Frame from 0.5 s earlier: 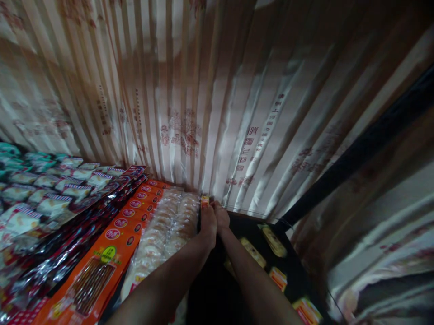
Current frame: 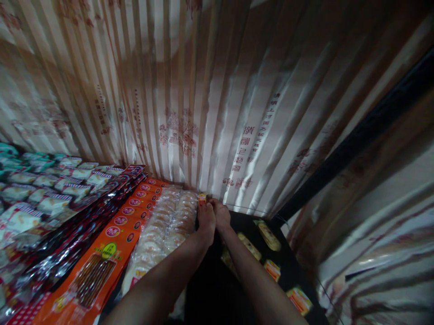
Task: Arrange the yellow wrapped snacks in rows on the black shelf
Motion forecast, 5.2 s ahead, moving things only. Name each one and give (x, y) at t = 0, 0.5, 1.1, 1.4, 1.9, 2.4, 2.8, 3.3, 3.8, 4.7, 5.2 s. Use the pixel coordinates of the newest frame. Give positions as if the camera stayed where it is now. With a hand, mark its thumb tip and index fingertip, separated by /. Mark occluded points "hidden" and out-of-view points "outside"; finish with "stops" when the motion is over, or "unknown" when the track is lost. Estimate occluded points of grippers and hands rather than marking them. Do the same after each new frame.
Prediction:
yellow wrapped snack: hidden (223, 231) (227, 230) (235, 237) (238, 236) (224, 221) (217, 204) (212, 201) stops
yellow wrapped snack: (228, 260) (228, 260) (228, 260) (228, 260) (228, 260) (228, 260) (228, 260) (228, 260) (228, 260) (238, 274) (230, 275)
right hand: (210, 206)/(208, 204) (225, 223)/(225, 223) (224, 226)/(224, 225) (233, 244)/(229, 233) (238, 242)/(237, 236) (222, 224)/(222, 220) (218, 207)/(217, 203) (215, 205)/(217, 203) (214, 206)/(214, 206) (239, 253)/(232, 248) (232, 286)/(227, 277)

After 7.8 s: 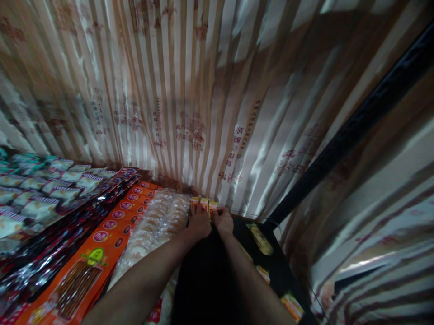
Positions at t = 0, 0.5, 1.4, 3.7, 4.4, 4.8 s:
yellow wrapped snack: (245, 262) (245, 262) (232, 245) (193, 213) stops
yellow wrapped snack: (262, 274) (262, 274) (262, 274) (262, 274) (253, 295) (232, 264)
left hand: (205, 221)/(205, 211) (209, 227)/(210, 214) (219, 266)/(221, 246) (211, 233)/(212, 223) (244, 304)/(249, 294) (233, 273)/(237, 280)
right hand: (216, 209)/(217, 210) (228, 222)/(228, 219) (236, 253)/(234, 245) (200, 232)/(198, 224) (252, 270)/(254, 261) (233, 261)/(234, 254)

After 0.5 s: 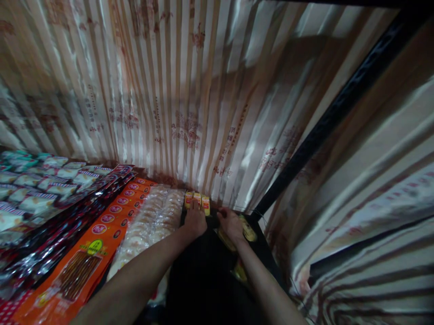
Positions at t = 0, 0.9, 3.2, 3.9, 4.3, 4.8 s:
yellow wrapped snack: (224, 238) (221, 231) (187, 207) stops
yellow wrapped snack: (241, 272) (241, 272) (241, 272) (238, 273) (221, 249) (209, 232)
left hand: (202, 218)/(202, 207) (209, 249)/(211, 233) (203, 223)/(205, 214) (230, 279)/(234, 272) (221, 255)/(225, 261) unknown
right hand: (219, 213)/(219, 211) (225, 238)/(223, 231) (194, 223)/(192, 216) (238, 253)/(241, 246) (222, 247)/(223, 241) (211, 236)/(214, 228)

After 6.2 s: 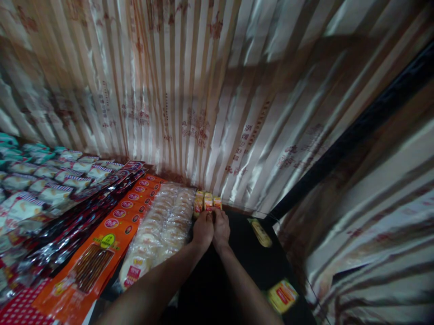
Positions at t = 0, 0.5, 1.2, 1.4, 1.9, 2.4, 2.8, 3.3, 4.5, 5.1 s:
yellow wrapped snack: (283, 295) (283, 295) (273, 287) (256, 274) (229, 229) (219, 212) (215, 212) stops
left hand: (207, 215)/(211, 214) (219, 230)/(223, 230) (269, 308)/(274, 309) (253, 293)/(255, 292) (227, 243)/(229, 241) (215, 224)/(217, 219) (214, 220)/(215, 217) (214, 218)/(215, 218) (217, 225)/(218, 225) outside
right hand: (213, 217)/(211, 210) (236, 235)/(231, 228) (275, 301)/(281, 283) (258, 288)/(265, 270) (231, 239)/(236, 225) (220, 219)/(222, 206) (217, 220)/(218, 208) (218, 216)/(222, 207) (219, 224)/(223, 215) outside

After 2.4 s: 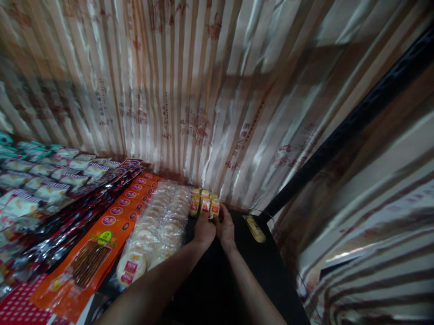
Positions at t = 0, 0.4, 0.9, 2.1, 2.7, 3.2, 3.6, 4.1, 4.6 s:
left hand: (211, 221)/(214, 216) (210, 217)/(211, 214) (210, 214)/(211, 215) (213, 221)/(214, 222) outside outside outside/(170, 318) outside outside
right hand: (216, 216)/(218, 204) (213, 217)/(214, 205) (214, 213)/(218, 204) (216, 221)/(220, 212) outside unknown

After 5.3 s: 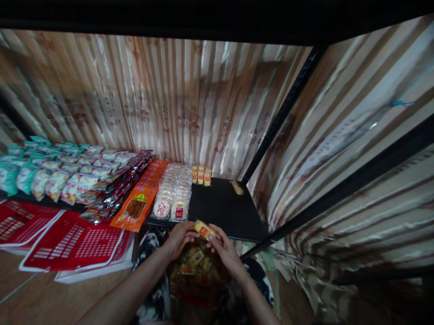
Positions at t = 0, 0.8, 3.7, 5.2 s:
yellow wrapped snack: (237, 187) (237, 187) (232, 186) (208, 228)
yellow wrapped snack: (205, 231) (208, 217) (196, 182) (196, 182)
left hand: (195, 224)/(198, 225) (207, 226)/(204, 228) (218, 220)/(217, 220) (209, 230)/(207, 230)
right hand: (210, 236)/(208, 228) (213, 216)/(215, 215) (237, 192)/(235, 189) (215, 222)/(212, 219)

